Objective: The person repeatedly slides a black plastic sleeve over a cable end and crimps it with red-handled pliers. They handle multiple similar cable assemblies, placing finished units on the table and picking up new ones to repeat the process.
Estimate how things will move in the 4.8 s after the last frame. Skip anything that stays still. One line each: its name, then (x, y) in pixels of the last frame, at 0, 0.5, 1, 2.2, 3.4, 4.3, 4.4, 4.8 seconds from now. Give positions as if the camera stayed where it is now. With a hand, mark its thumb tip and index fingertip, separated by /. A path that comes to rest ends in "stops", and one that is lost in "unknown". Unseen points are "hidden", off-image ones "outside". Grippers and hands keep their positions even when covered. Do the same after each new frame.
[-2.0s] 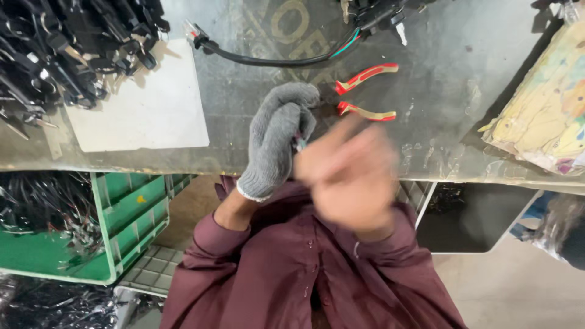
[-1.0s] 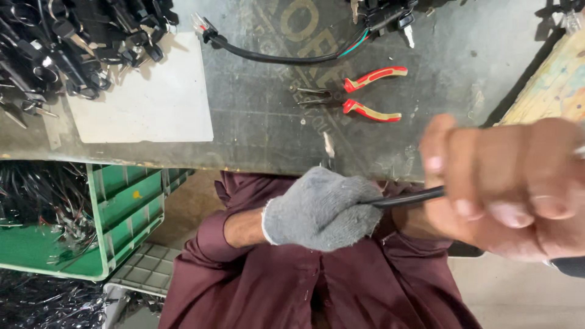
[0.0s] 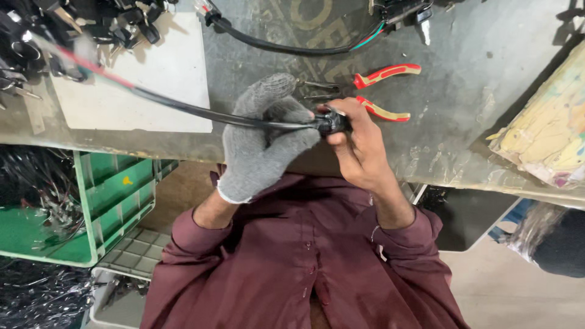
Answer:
red and yellow pliers: (361, 91) (361, 91) (361, 91) (358, 121) (343, 142) (339, 142) (343, 144) (349, 151)
key switch with black sleeved cable: (247, 122) (337, 87) (289, 107) (374, 119) (348, 106) (352, 108) (357, 115) (360, 162)
left hand: (311, 136)/(290, 95) (332, 137)/(330, 94) (325, 172)/(340, 144) (331, 167)/(328, 108) (302, 143)/(309, 112) (314, 149)/(313, 107) (323, 163)/(323, 112) (314, 189)/(343, 137)
right hand: (328, 135)/(329, 104) (335, 131)/(329, 120) (325, 164)/(310, 149) (345, 126)/(354, 110) (327, 147)/(344, 131) (321, 137)/(343, 129) (323, 137)/(345, 130) (313, 141)/(343, 143)

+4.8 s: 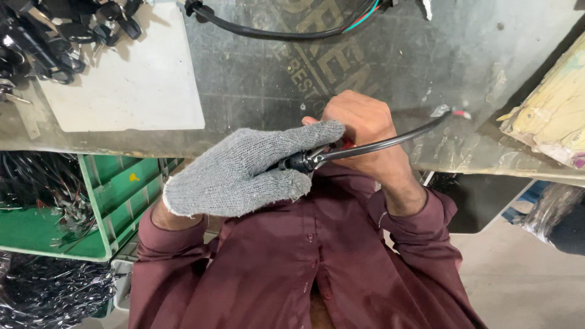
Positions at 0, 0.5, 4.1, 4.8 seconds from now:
red and yellow pliers: (344, 140) (353, 87) stops
bunch of wired key switches: hidden hidden outside (443, 30)
left hand: (304, 182)/(333, 125) (88, 29)/outside outside unknown
right hand: (305, 130)/(337, 131) (333, 53)/(344, 17) outside (365, 52)/outside

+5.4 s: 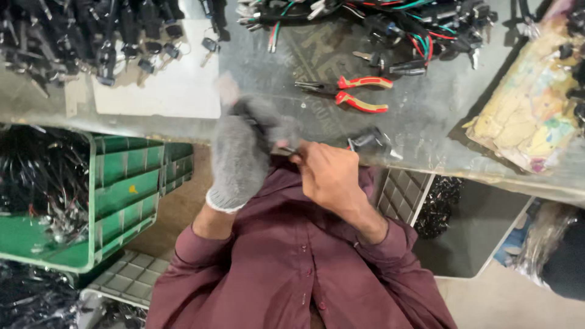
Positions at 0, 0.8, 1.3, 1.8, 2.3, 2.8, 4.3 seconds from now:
red and yellow pliers: (344, 91) (344, 91) (344, 91) (344, 91) (344, 91) (344, 91) (381, 104)
key switch with black sleeved cable: (288, 149) (367, 170) (288, 123) (265, 127) (288, 107) (297, 91) (335, 114)
left hand: (282, 136)/(278, 127) (332, 182)/(341, 174) (307, 123)/(305, 107) (310, 140)/(300, 107) (317, 130)/(315, 113) (321, 131)/(320, 94) (307, 144)/(321, 124)
right hand: (300, 159)/(299, 148) (546, 143)/(480, 151) (321, 147)/(324, 125) (330, 151)/(324, 121) (324, 141)/(328, 121) (330, 134)/(324, 137) (348, 116)/(358, 99)

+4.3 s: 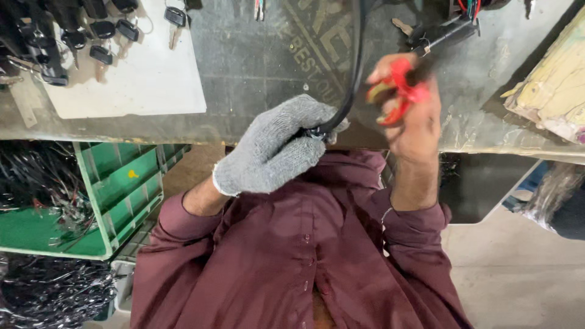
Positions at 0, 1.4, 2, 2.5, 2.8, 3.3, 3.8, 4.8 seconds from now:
red and yellow pliers: (404, 87) (340, 134) (347, 135) (371, 73) stops
key switch with black sleeved cable: (346, 105) (323, 102) (350, 124) hidden hidden hidden hidden hidden
key switch with black sleeved cable: hidden hidden hidden hidden hidden (333, 57) (311, 134) (334, 120)
left hand: (313, 144)/(328, 119) (296, 132)/(295, 100) (310, 174)/(322, 115) (128, 38)/outside (302, 102)/(298, 53) (312, 73)/(313, 25) (328, 185)/(323, 163) (330, 153)/(334, 143)
right hand: (360, 103)/(372, 75) (326, 138)/(338, 118) (311, 118)/(333, 112) unknown

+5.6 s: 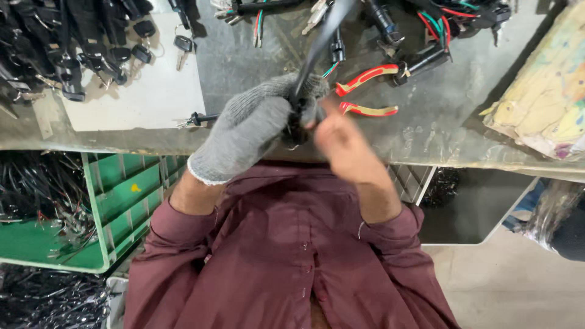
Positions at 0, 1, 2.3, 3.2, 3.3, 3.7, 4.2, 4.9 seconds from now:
red and yellow pliers: (346, 97) (346, 97) (346, 97) (355, 132) (351, 135) (341, 138) (344, 146) (344, 149)
key switch with black sleeved cable: (303, 82) (272, 118) (307, 89) (366, 128) (359, 130) (337, 115) (342, 120) (354, 155)
left hand: (283, 111)/(302, 96) (322, 140)/(318, 121) (309, 139)/(321, 106) (331, 170)/(335, 111) (328, 166)/(330, 104) (318, 158)/(308, 100) (300, 151)/(311, 117) (316, 188)/(334, 134)
right hand: (328, 113)/(324, 90) (329, 140)/(330, 117) (310, 149)/(329, 108) (334, 129)/(344, 111) (325, 128)/(345, 117) (330, 143)/(341, 124) (339, 148)/(348, 134) (315, 139)/(334, 130)

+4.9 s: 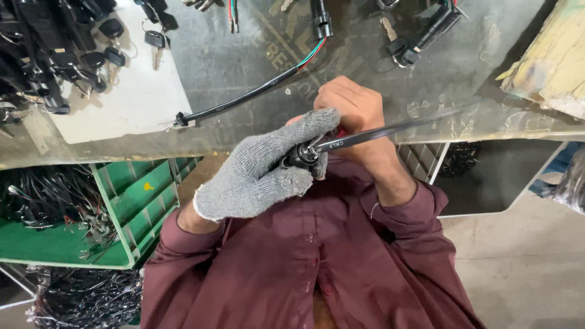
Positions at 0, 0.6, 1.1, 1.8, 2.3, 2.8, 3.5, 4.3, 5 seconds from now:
red and yellow pliers: (339, 133) (356, 71) stops
key switch with black sleeved cable: (276, 80) (276, 80) (313, 70) (267, 140) (345, 145) (297, 64) (232, 105) (283, 82) (288, 64)
left hand: (309, 182)/(323, 119) (85, 87)/(18, 61) (299, 118)/(271, 68) (255, 103)/(271, 92) (365, 206)/(371, 189) (282, 108)/(296, 93) (303, 121)/(287, 91) (315, 130)/(313, 83) (291, 121)/(299, 88)
right hand: (308, 124)/(327, 113) (314, 95)/(338, 46) (335, 67)/(321, 60) (286, 150)/(292, 133) (527, 202)/(439, 193) (426, 60)/(399, 18) (325, 120)/(312, 91) (317, 121)/(307, 117) (310, 114)/(319, 75)

